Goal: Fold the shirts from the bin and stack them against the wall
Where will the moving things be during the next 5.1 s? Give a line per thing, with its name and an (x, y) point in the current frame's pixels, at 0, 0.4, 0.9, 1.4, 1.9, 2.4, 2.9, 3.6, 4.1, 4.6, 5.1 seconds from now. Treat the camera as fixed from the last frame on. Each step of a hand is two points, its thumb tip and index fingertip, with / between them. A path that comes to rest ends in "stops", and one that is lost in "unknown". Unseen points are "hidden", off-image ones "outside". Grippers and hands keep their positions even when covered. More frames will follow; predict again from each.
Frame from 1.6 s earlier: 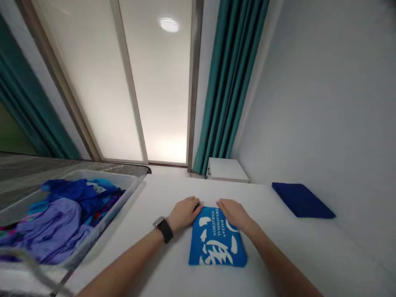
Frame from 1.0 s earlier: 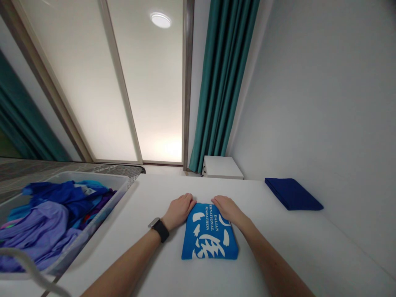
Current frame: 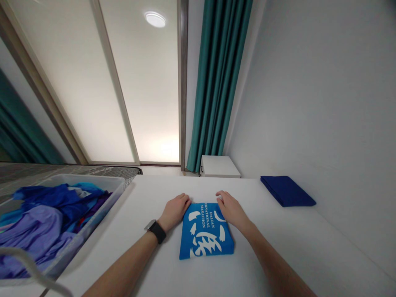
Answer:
blue marathon shirt with white print: (205, 229) (206, 229) (206, 228) (206, 228) (206, 228) (207, 228) (206, 228) (206, 229) (205, 229) (204, 232) (203, 241)
left hand: (191, 201)/(188, 205) (190, 201)/(188, 206) (190, 201)/(188, 206) (189, 199)/(188, 208) (189, 200)/(186, 209) (187, 200)/(186, 207) (212, 233)/(208, 211) (197, 223)/(197, 206) (184, 210)/(185, 210) (179, 214)/(179, 217) (173, 243)/(173, 240)
right hand: (219, 198)/(215, 197) (229, 229)/(223, 221) (227, 236)/(220, 226) (219, 204)/(214, 201) (213, 199)/(214, 206) (212, 198)/(214, 203) (214, 196)/(213, 199) (203, 211)/(201, 199) (216, 204)/(212, 198) (211, 208)/(207, 201) (211, 210)/(208, 211)

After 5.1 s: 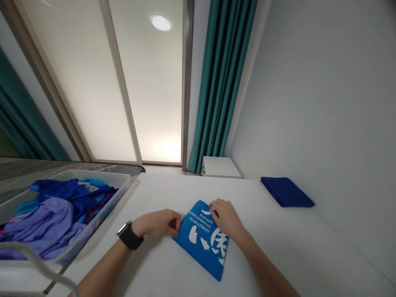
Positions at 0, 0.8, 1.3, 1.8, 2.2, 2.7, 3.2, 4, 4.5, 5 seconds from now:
blue marathon shirt with white print: (204, 236) (204, 234) (205, 235) (209, 234) (211, 233) (209, 232) (204, 201) stops
left hand: (176, 236)/(176, 234) (179, 239)/(178, 236) (177, 240)/(177, 236) (188, 257)/(190, 248) (185, 258)/(188, 258) (182, 261)/(185, 262) (183, 216)/(186, 218) (183, 214)/(186, 212) stops
right hand: (212, 208)/(209, 208) (209, 205)/(208, 206) (210, 205)/(207, 207) (221, 235)/(217, 236) (237, 266)/(228, 254) (235, 264)/(228, 260) (222, 218)/(216, 216) stops

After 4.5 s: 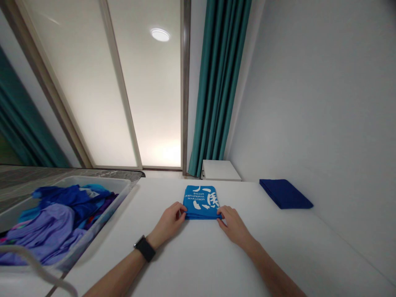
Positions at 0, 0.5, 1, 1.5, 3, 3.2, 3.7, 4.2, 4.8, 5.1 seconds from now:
left hand: (184, 213)/(186, 213) (184, 216)/(187, 216) (187, 212)/(190, 212) (189, 215)/(198, 205) (190, 219)/(196, 209) (200, 223)/(203, 222) (211, 223)/(214, 221) (210, 226)/(215, 222) (191, 210)/(193, 212) (174, 194)/(177, 196)
right hand: (221, 219)/(217, 217) (220, 218)/(216, 217) (198, 218)/(197, 209) (200, 214)/(197, 208) (224, 216)/(219, 215) (224, 216)/(219, 214) (225, 218)/(221, 216) (226, 220)/(221, 216) (226, 219)/(222, 218) (222, 210)/(218, 207)

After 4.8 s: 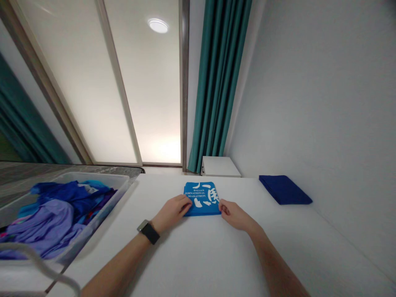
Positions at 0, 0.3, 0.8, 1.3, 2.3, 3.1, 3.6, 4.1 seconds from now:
left hand: (190, 205)/(192, 208) (173, 190)/(176, 192) (189, 180)/(188, 187) (188, 180)/(186, 187) (192, 201)/(195, 189) (191, 201)/(192, 187) (175, 188)/(176, 185) (174, 189)/(177, 190)
right hand: (225, 214)/(221, 213) (221, 205)/(217, 203) (219, 202)/(214, 198) (218, 202)/(213, 199) (217, 204)/(213, 201) (196, 194)/(197, 185) (225, 187)/(221, 184) (219, 188)/(215, 187)

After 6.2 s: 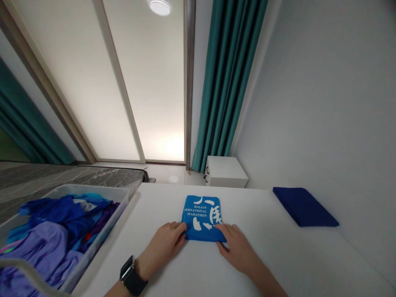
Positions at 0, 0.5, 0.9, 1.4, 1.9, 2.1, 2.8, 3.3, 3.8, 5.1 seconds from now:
blue marathon shirt with white print: (204, 218) (200, 217) (198, 218) (198, 219) (195, 219) (195, 220) (194, 220) (197, 220) (196, 220) (208, 225)
left hand: (182, 236)/(185, 237) (177, 240)/(179, 242) (179, 195)/(181, 197) (188, 194)/(182, 201) (182, 194)/(182, 198) (190, 205)/(192, 196) (192, 223)/(190, 205) (181, 219)/(182, 203) (181, 219)/(182, 204) (200, 207)/(203, 203)
right hand: (221, 242)/(214, 229) (227, 241)/(218, 239) (218, 231)/(211, 227) (213, 236)/(207, 224) (212, 241)/(202, 228) (213, 235)/(204, 224) (201, 211)/(202, 199) (215, 201)/(213, 198) (197, 202)/(199, 199) (211, 210)/(214, 212)

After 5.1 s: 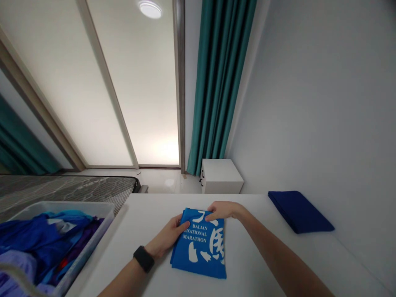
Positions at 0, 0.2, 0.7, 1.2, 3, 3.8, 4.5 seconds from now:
blue marathon shirt with white print: (201, 242) (207, 239) (256, 249) (284, 257) (298, 207) stops
left hand: (192, 221)/(196, 215) (198, 220)/(201, 214) (242, 223)/(242, 221) (270, 226)/(271, 229) (286, 196)/(286, 194) (292, 195)/(291, 194) (282, 196)/(283, 191)
right hand: (205, 223)/(208, 224) (219, 219)/(220, 222) (265, 218)/(264, 225) (297, 242)/(287, 240) (334, 222)/(324, 215) (341, 228)/(334, 219) (331, 226)/(329, 219)

